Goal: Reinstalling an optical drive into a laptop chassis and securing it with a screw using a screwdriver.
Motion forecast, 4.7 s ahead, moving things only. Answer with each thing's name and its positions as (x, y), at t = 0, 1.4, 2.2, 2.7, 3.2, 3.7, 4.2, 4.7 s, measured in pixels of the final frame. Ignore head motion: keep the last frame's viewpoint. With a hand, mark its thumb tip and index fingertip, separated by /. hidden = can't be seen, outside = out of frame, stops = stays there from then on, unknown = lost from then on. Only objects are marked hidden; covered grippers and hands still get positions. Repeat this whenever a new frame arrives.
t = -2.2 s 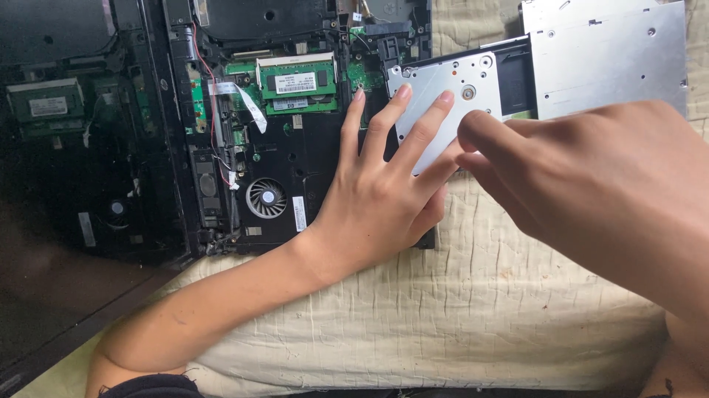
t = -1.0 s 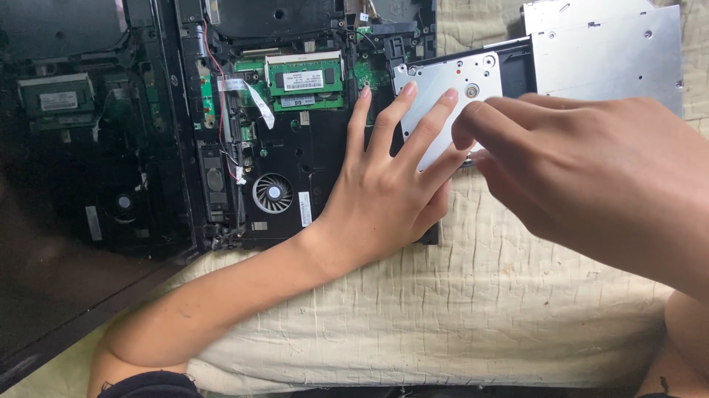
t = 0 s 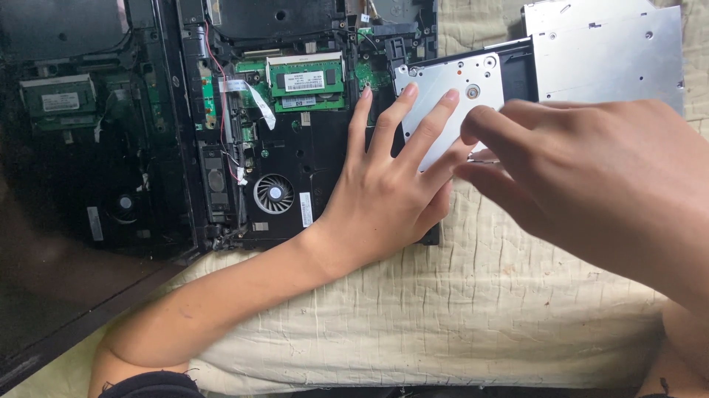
right hand: (472, 166)/(499, 143) (490, 159)/(501, 128) (480, 151)/(507, 139) (480, 156)/(504, 138) (487, 167)/(502, 138) (481, 157)/(502, 130) (476, 157)/(511, 156) (488, 149)/(508, 146)

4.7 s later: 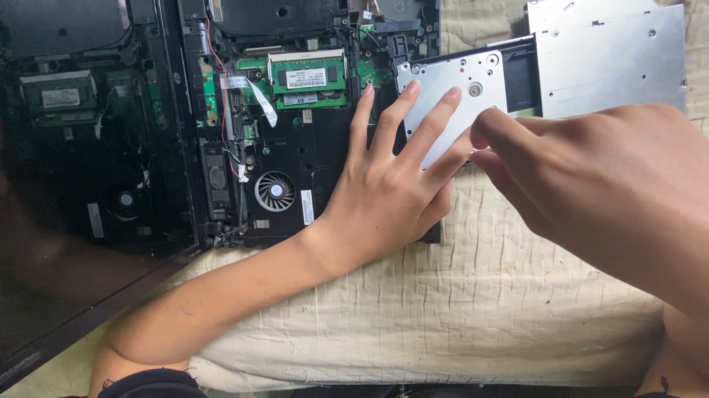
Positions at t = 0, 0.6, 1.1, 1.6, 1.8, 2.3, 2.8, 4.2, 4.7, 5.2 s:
small silver screwdriver: hidden hidden (486, 158) (506, 108) (514, 88) (534, 37) (521, 46) (519, 39) (516, 40) (515, 45)
left hand: (445, 170)/(469, 132) (446, 170)/(473, 131) (447, 171)/(478, 125) (443, 170)/(472, 128) (443, 170)/(474, 128) (451, 178)/(480, 122) stops
right hand: (492, 147)/(512, 144) (488, 147)/(526, 158) (495, 151)/(517, 152) (491, 141)/(511, 142) (506, 126)/(501, 132) (507, 43)/(517, 44) (537, 44)/(528, 29) (506, 38)/(514, 24) (532, 28)/outside (524, 30)/(502, 10)

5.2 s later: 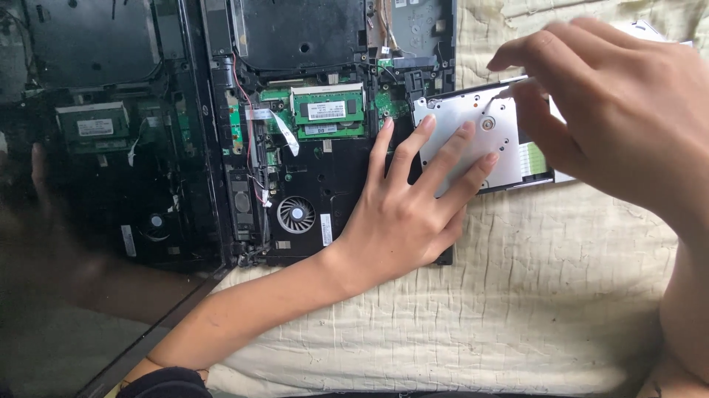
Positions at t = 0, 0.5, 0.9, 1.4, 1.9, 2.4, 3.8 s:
right hand: (529, 74)/(508, 57) (527, 76)/(523, 61) (524, 72)/(521, 56) (514, 83)/(531, 69) (522, 76)/(525, 69) (514, 78)/(518, 58) (524, 91)/(531, 85)

